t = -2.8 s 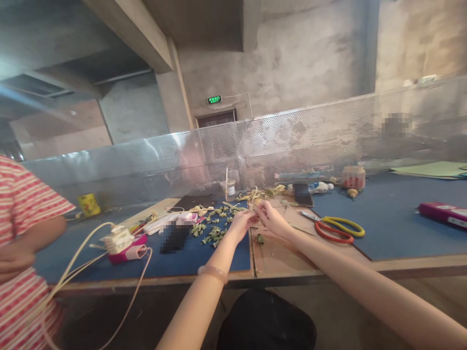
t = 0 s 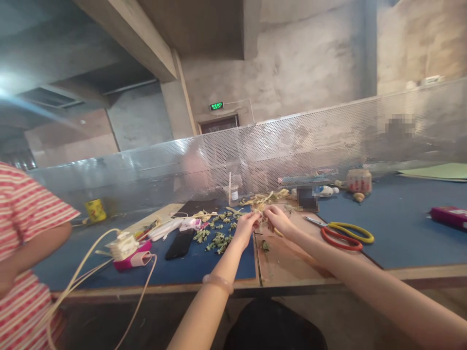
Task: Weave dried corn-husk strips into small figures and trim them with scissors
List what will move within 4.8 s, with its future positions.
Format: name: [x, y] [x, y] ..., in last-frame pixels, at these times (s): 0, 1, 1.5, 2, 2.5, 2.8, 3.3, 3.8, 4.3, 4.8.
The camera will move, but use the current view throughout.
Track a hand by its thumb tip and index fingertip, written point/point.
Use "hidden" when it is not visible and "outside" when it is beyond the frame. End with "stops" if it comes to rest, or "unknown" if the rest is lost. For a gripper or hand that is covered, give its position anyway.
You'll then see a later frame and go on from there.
woven corn-husk figure: [261, 213] [260, 215] [255, 217] [255, 219] [259, 219] [261, 216] [260, 217] [258, 216] [257, 222] [254, 219]
right hand: [265, 212]/[266, 214] [263, 208]/[264, 211] [263, 218]/[261, 215] [264, 219]/[255, 216] [265, 210]/[263, 210] [264, 209]/[265, 214] [263, 210]/[262, 206] [260, 214]/[256, 201] [262, 217]/[252, 203] [263, 206]/[266, 188]

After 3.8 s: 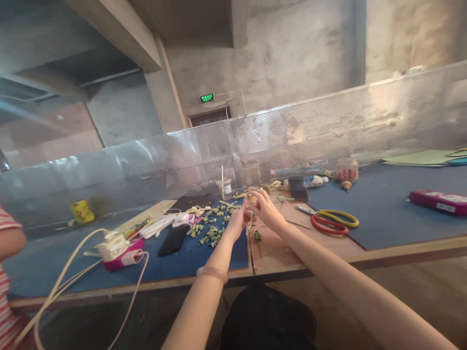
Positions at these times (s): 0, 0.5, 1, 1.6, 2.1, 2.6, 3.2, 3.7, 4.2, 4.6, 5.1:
left hand: [246, 201]/[252, 216] [253, 210]/[253, 217] [249, 207]/[249, 210] [247, 207]/[248, 209] [246, 207]/[245, 210] [242, 204]/[244, 211] [245, 203]/[248, 212] stops
right hand: [252, 206]/[248, 194] [254, 209]/[243, 196] [255, 198]/[257, 180] [253, 195]/[248, 197] [249, 205]/[245, 207] [250, 210]/[245, 212] [250, 208]/[246, 211] [249, 207]/[245, 209] [254, 199]/[248, 198] [255, 207]/[253, 212] [256, 205]/[255, 210]

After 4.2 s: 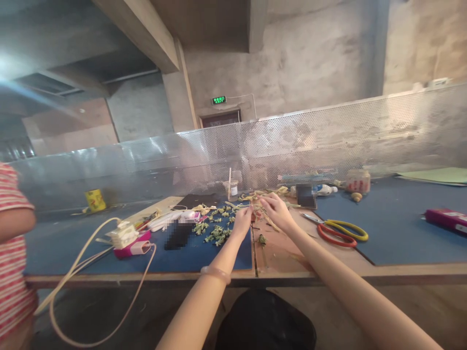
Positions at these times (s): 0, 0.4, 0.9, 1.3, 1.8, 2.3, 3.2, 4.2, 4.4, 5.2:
left hand: [253, 207]/[258, 214] [253, 207]/[259, 215] [254, 206]/[259, 213] [251, 205]/[255, 212] [248, 203]/[253, 208] [241, 203]/[245, 206] [249, 205]/[253, 213] [247, 204]/[250, 211] [246, 204]/[249, 211] [241, 203]/[246, 207]
right hand: [262, 203]/[256, 200] [262, 210]/[260, 215] [263, 209]/[262, 213] [264, 207]/[264, 210] [264, 208]/[263, 211] [262, 212]/[261, 215] [265, 206]/[262, 210] [265, 201]/[265, 206] [267, 201]/[268, 205] [269, 200]/[272, 205]

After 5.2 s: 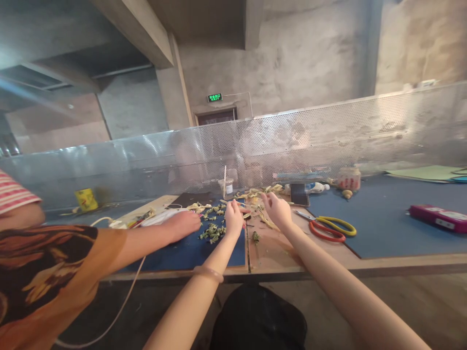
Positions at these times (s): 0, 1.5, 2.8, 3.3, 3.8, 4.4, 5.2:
woven corn-husk figure: [242, 210] [247, 208] [249, 208] [251, 208] [253, 210] stops
left hand: [235, 201]/[240, 205] [245, 200]/[252, 202] [249, 203]/[252, 207] [253, 205]/[255, 211] [258, 210]/[260, 213] stops
right hand: [262, 198]/[265, 203] [254, 210]/[253, 205] [259, 201]/[258, 208] [258, 201]/[258, 210] [256, 204]/[255, 209] [257, 202]/[256, 205] [260, 206]/[260, 206]

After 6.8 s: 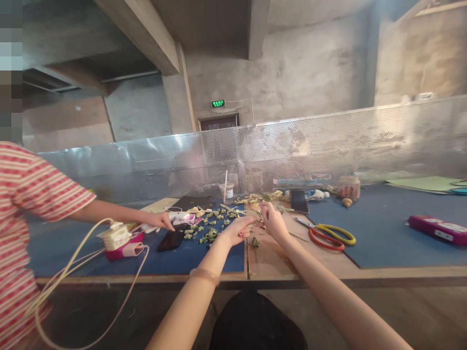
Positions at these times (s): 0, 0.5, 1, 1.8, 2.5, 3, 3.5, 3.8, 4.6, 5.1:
left hand: [257, 218]/[257, 221] [246, 209]/[248, 209] [248, 209]/[250, 207] [246, 211]/[247, 207] [247, 211]/[248, 209] [250, 213]/[252, 212] [251, 213]/[253, 214] [251, 214]/[253, 214] [249, 212]/[250, 213] [248, 212]/[249, 212]
right hand: [262, 209]/[260, 208] [248, 217]/[253, 220] [252, 217]/[251, 220] [253, 219]/[254, 224] [259, 215]/[255, 212] [256, 216]/[253, 215] [257, 214]/[256, 216] [260, 213]/[258, 216] [253, 217]/[256, 220] [255, 218]/[256, 221]

